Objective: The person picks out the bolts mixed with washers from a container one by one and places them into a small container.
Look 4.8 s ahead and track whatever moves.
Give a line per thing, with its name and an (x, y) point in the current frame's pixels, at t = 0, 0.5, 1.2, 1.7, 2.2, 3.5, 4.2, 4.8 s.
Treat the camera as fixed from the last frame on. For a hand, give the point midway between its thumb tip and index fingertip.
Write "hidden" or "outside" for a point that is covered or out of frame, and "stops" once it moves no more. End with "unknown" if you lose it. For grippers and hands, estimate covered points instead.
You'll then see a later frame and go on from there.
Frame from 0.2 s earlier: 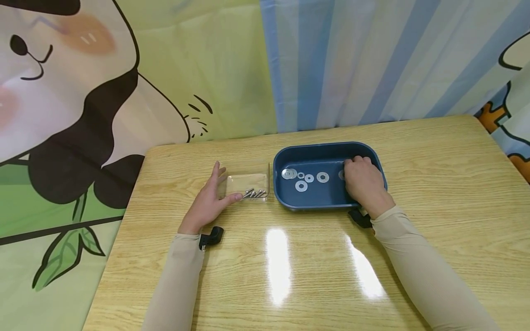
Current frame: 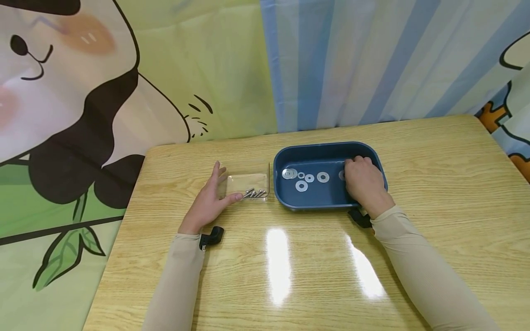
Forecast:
small silver bolt: hidden hidden hidden hidden hidden (316, 172) (295, 175) (279, 176)
right hand: (349, 169) (352, 169) (350, 171) (347, 171) (343, 169) (314, 172) (292, 178) (275, 179)

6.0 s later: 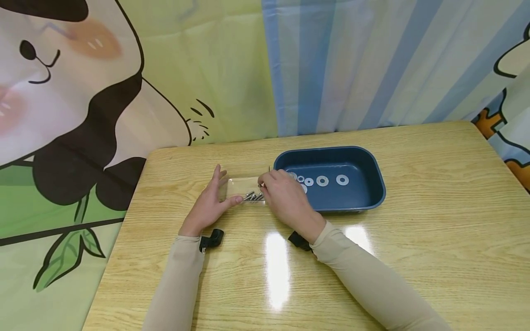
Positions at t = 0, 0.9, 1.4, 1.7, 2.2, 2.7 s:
small silver bolt: (263, 186) (259, 191) stops
right hand: (258, 187) (256, 192) (255, 192) (255, 192) (256, 192) (272, 183)

